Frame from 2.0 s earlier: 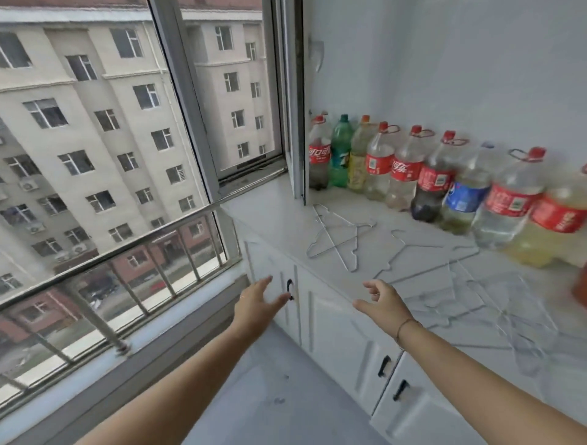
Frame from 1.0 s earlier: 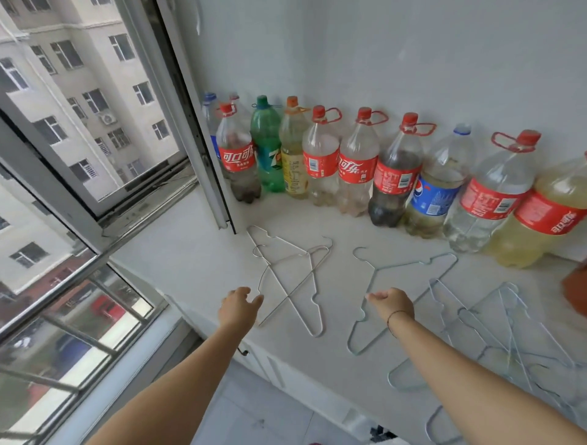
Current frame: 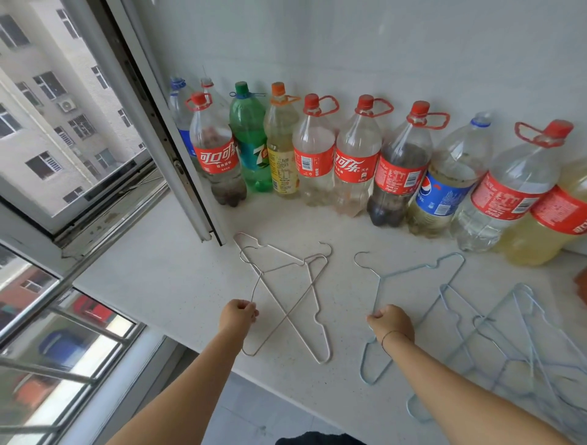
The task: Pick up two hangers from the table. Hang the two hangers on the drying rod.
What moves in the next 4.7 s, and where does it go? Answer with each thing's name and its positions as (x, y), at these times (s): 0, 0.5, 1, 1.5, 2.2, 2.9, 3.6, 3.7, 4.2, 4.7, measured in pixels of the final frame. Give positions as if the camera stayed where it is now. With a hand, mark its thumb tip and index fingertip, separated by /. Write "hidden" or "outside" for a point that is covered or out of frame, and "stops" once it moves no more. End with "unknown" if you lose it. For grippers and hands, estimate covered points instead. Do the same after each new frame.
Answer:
pale pink wire hanger: (278, 295) (284, 303) (274, 381) hidden hidden hidden hidden hidden hidden hidden
light blue wire hanger: (404, 303) (402, 301) (405, 357) outside hidden hidden hidden hidden hidden hidden
left hand: (251, 306)/(255, 312) (258, 309)/(262, 308) (259, 395)/(264, 388) unknown
right hand: (370, 316)/(373, 318) (378, 319)/(376, 303) (405, 342)/(390, 346) outside unknown

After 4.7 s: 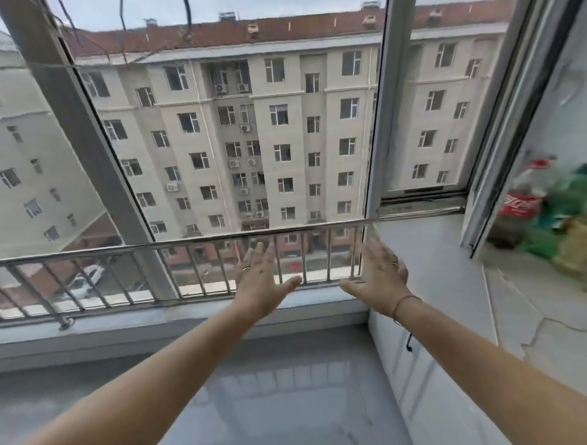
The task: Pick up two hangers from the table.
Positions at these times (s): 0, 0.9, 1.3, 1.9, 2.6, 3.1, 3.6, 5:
left hand: (299, 272)/(270, 237) (570, 417)/(525, 364) outside outside outside outside outside outside
right hand: (338, 278)/(356, 237) outside outside outside outside outside outside outside

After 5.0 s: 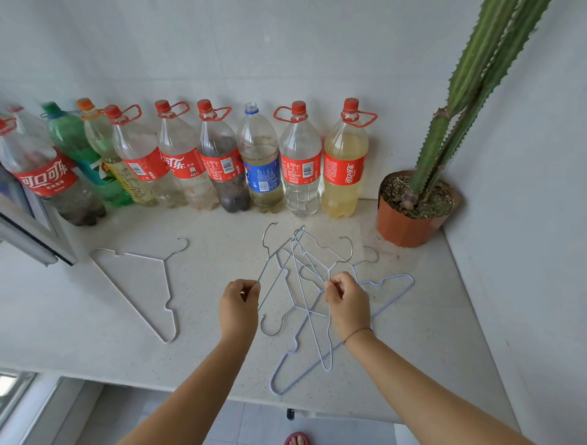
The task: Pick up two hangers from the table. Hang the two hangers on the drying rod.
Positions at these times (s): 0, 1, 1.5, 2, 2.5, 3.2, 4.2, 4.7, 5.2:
pale teal wire hanger: (271, 275) (257, 287) (211, 334) outside hidden hidden hidden hidden hidden
pale blue-white wire hanger: (316, 298) (305, 298) (273, 319) outside hidden hidden hidden hidden hidden
left hand: (254, 284)/(259, 286) (247, 292)/(251, 292) (202, 324)/(205, 324) outside unknown
right hand: (330, 283)/(329, 290) (311, 287)/(310, 294) (272, 297)/(270, 304) (33, 407)/(31, 416) unknown

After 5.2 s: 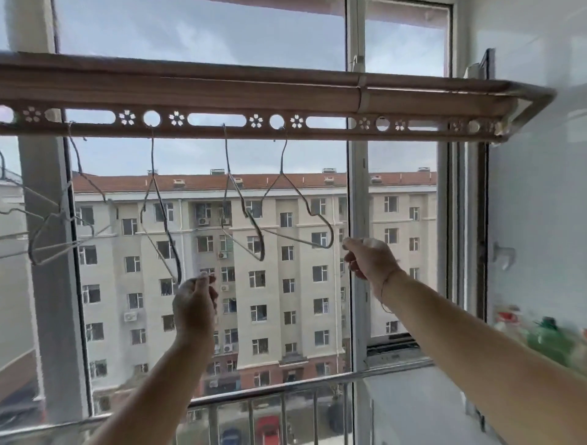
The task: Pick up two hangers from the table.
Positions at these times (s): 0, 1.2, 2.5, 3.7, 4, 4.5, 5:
pale lavender wire hanger: outside outside outside outside outside outside (442, 289)
pale lavender wire hanger: hidden hidden outside hidden outside outside (524, 284)
left hand: (204, 273)/(218, 278) outside outside outside outside outside (422, 268)/(420, 266)

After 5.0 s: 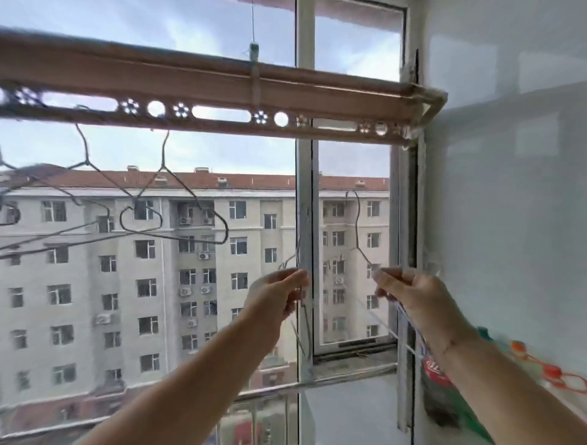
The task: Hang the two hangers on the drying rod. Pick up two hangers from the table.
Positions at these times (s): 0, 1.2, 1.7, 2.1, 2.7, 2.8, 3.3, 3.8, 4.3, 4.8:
pale lavender wire hanger: (295, 303) (230, 212) (232, 206) stops
pale lavender wire hanger: (381, 298) (277, 211) (283, 207) stops
left hand: (307, 276)/(308, 274) (243, 185)/(245, 186) (220, 227)/(222, 228) (311, 364)/(313, 362) outside outside outside outside outside outside
right hand: (376, 272)/(371, 275) (291, 191)/(290, 197) (325, 225)/(318, 232) (387, 376)/(389, 372) outside outside outside outside outside outside

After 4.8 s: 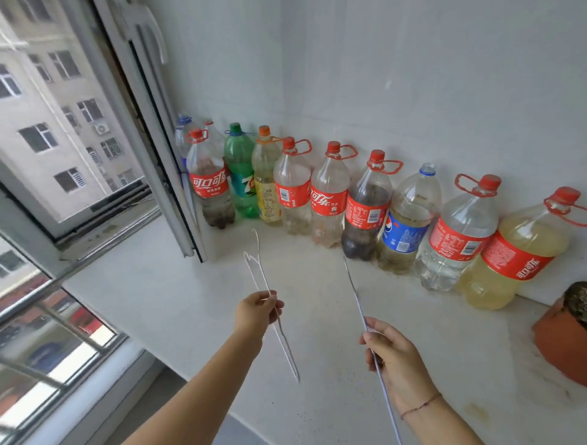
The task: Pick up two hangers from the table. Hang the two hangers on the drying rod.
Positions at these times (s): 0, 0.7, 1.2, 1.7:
pale pink wire hanger: (272, 312) (34, 126) hidden hidden
periwinkle wire hanger: (376, 362) outside hidden hidden
left hand: (273, 297)/(277, 295) outside unknown
right hand: (364, 335)/(359, 322) outside unknown

